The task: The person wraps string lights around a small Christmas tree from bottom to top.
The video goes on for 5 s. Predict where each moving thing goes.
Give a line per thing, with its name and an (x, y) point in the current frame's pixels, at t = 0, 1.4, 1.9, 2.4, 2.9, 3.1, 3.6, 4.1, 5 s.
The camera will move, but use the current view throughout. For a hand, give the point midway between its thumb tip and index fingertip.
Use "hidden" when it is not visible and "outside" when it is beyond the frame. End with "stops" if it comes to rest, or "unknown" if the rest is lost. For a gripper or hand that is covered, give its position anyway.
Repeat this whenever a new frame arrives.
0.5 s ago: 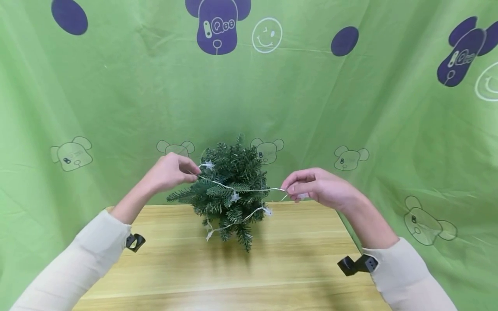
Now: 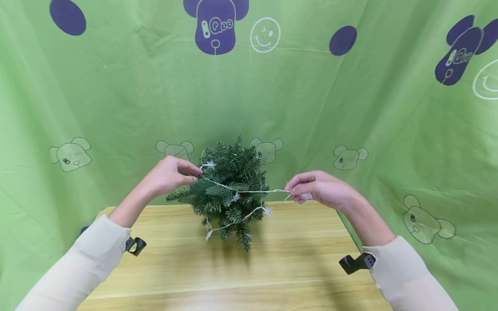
right hand: (300, 193) (290, 163) (278, 151) (271, 145) (260, 149) (259, 148) (260, 148) (257, 154) (255, 160)

